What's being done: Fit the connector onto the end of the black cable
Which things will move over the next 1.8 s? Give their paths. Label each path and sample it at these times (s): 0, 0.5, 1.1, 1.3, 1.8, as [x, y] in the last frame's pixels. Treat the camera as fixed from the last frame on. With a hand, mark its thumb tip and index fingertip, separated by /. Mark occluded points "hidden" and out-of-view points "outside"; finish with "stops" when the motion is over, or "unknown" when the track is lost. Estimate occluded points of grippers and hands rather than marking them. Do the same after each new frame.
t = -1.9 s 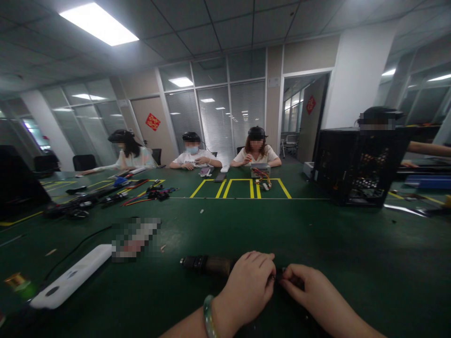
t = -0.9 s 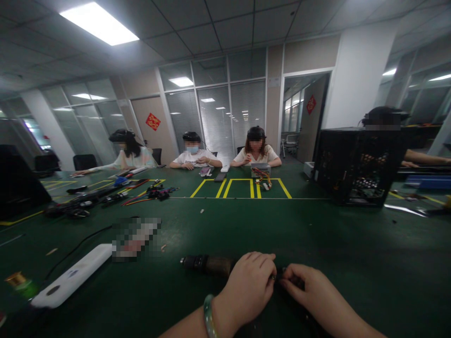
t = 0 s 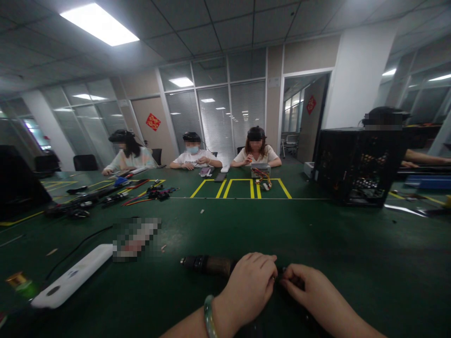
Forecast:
right hand: [286, 280]/[286, 287] [286, 282]/[286, 289] [285, 281]/[286, 288] [283, 280]/[285, 288] [282, 275]/[273, 269]

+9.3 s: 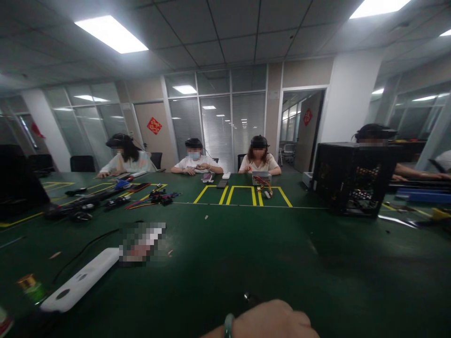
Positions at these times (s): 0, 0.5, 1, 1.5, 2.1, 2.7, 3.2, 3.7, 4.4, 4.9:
black cylindrical electric screwdriver: [259, 303] [255, 298] [250, 292] [248, 264] [231, 259] [233, 260] [235, 265] stops
black cable with connector: hidden hidden hidden [330, 290] [284, 285] [289, 277] [283, 277] [282, 281] [287, 280] [286, 279]

